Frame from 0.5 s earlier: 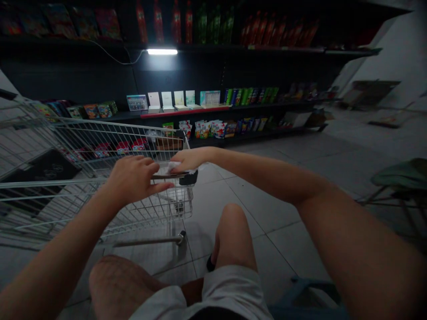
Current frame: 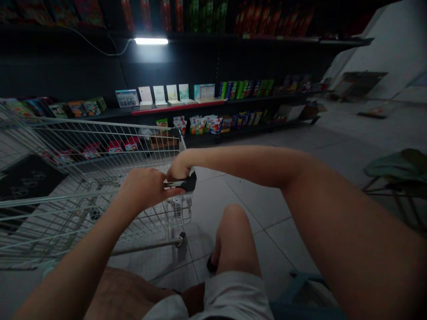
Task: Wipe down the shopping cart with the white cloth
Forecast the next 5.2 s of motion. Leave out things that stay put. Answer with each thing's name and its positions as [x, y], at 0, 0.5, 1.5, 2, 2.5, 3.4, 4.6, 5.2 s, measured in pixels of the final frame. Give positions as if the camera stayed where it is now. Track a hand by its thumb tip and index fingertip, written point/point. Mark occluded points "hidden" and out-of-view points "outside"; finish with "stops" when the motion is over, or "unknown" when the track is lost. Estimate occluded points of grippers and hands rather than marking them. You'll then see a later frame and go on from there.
metal wire shopping cart: [83, 178] [92, 174] [94, 176] [91, 176] [101, 174] [102, 162] stops
white cloth: [173, 161] [185, 148] [181, 165] [178, 160] [180, 169] [138, 183] [174, 141] [160, 170]
left hand: [185, 190]/[157, 191] [182, 188]/[161, 183] [176, 201]/[153, 192] [178, 193]/[150, 193] [154, 181]/[147, 185] [137, 187]/[130, 187] [138, 194]/[132, 192] [140, 193]/[134, 189]
right hand: [175, 185]/[168, 183] [176, 149]/[171, 146] [186, 173]/[178, 169] [177, 158]/[173, 161] [177, 178]/[175, 167] [144, 193]/[140, 185] [173, 148]/[172, 137] [159, 183]/[154, 172]

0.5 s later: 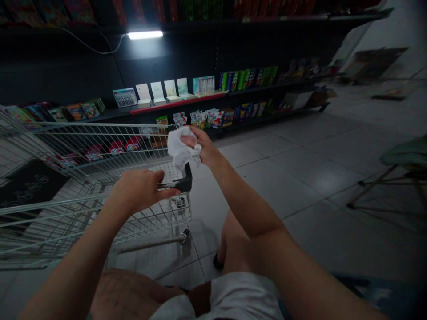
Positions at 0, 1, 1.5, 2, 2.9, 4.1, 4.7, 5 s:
metal wire shopping cart: [83, 180] [85, 182] [82, 182] [91, 180] [95, 166] [96, 166] [95, 167] [92, 170]
white cloth: [181, 147] [176, 165] [175, 159] [178, 169] [137, 184] [173, 140] [159, 171] [171, 208]
left hand: [180, 190]/[159, 185] [174, 203]/[150, 195] [175, 195]/[147, 196] [148, 184]/[144, 188] [133, 190]/[127, 190] [135, 197]/[129, 196] [137, 196]/[130, 192] [134, 201]/[127, 197]
right hand: [172, 148]/[167, 145] [182, 174]/[174, 170] [174, 158]/[170, 160] [175, 179]/[172, 167] [144, 194]/[138, 186] [172, 147]/[170, 135] [158, 183]/[153, 173] [165, 207]/[162, 210]

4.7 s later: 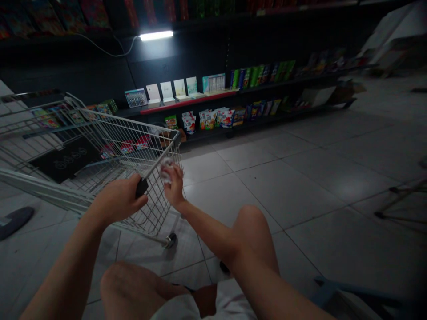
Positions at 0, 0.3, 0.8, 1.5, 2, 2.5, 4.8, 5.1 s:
metal wire shopping cart: [105, 165] [103, 168] [103, 169] [101, 173] [97, 177] [90, 181] [127, 163] [142, 159]
white cloth: [166, 170] [177, 208] [181, 163] [182, 180] [166, 237] [172, 216] [151, 188] [152, 190]
left hand: [144, 194]/[138, 190] [142, 199]/[135, 194] [144, 199]/[137, 194] [139, 206]/[132, 201] [135, 212]/[128, 206] [129, 227]/[124, 221] [149, 211]/[131, 198] [150, 208]/[132, 200]
right hand: [165, 182]/[160, 172] [171, 206]/[169, 209] [178, 169]/[177, 160] [183, 177]/[181, 168] [165, 241]/[160, 239] [167, 217]/[165, 212] [138, 182]/[138, 183] [149, 194]/[141, 198]

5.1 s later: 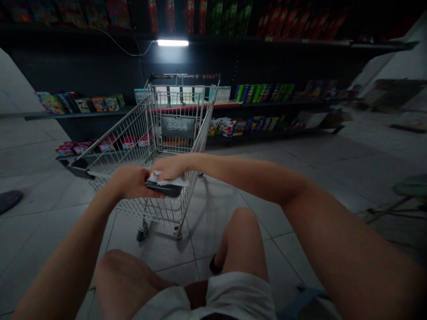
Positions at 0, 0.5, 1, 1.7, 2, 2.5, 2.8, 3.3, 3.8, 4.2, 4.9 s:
metal wire shopping cart: [159, 151] [179, 149] [191, 152] [189, 152] [188, 152] [187, 151] [184, 150] [182, 146] [187, 152] [184, 151] [174, 154]
white cloth: [167, 179] [204, 165] [190, 208] [206, 184] [181, 206] [186, 167] [210, 147] [172, 177] [205, 143] [193, 174] [184, 190]
left hand: [162, 195]/[144, 188] [163, 198]/[145, 188] [171, 194]/[170, 185] [179, 189]/[166, 195] [177, 188]/[165, 195] [172, 195]/[163, 194] [173, 194]/[165, 195] [168, 195]/[159, 199] [176, 191]/[162, 197] [170, 171]/[162, 177] [151, 173]/[142, 180]
right hand: [164, 182]/[156, 185] [194, 178]/[190, 167] [191, 214]/[183, 204] [204, 193]/[209, 180] [181, 212]/[180, 203] [187, 174]/[178, 166] [218, 152]/[212, 135] [178, 178]/[167, 175] [204, 154]/[200, 141] [197, 176]/[189, 172] [186, 191]/[181, 192]

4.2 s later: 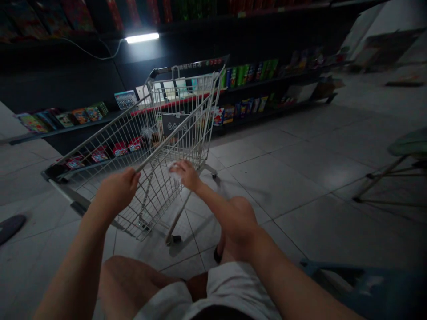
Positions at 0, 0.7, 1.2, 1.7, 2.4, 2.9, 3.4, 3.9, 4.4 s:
metal wire shopping cart: [152, 153] [142, 157] [141, 160] [137, 169] [135, 169] [134, 169] [132, 166] [124, 168] [118, 169]
white cloth: [175, 172] [172, 189] [144, 231] [133, 206] [92, 193] [160, 145] [144, 153] [150, 143] [152, 145]
left hand: [140, 175]/[136, 183] [122, 181]/[114, 189] [125, 180]/[118, 188] [121, 189]/[114, 194] [72, 188]/[75, 180] [110, 202]/[100, 210] [89, 200]/[83, 217] [138, 161]/[129, 165] [116, 164]/[119, 175]
right hand: [179, 174]/[172, 171] [174, 190]/[169, 192] [144, 237]/[144, 224] [131, 209]/[124, 202] [83, 218]/[77, 211] [161, 147]/[149, 143] [153, 152]/[139, 149] [155, 141]/[144, 138] [159, 149]/[143, 147]

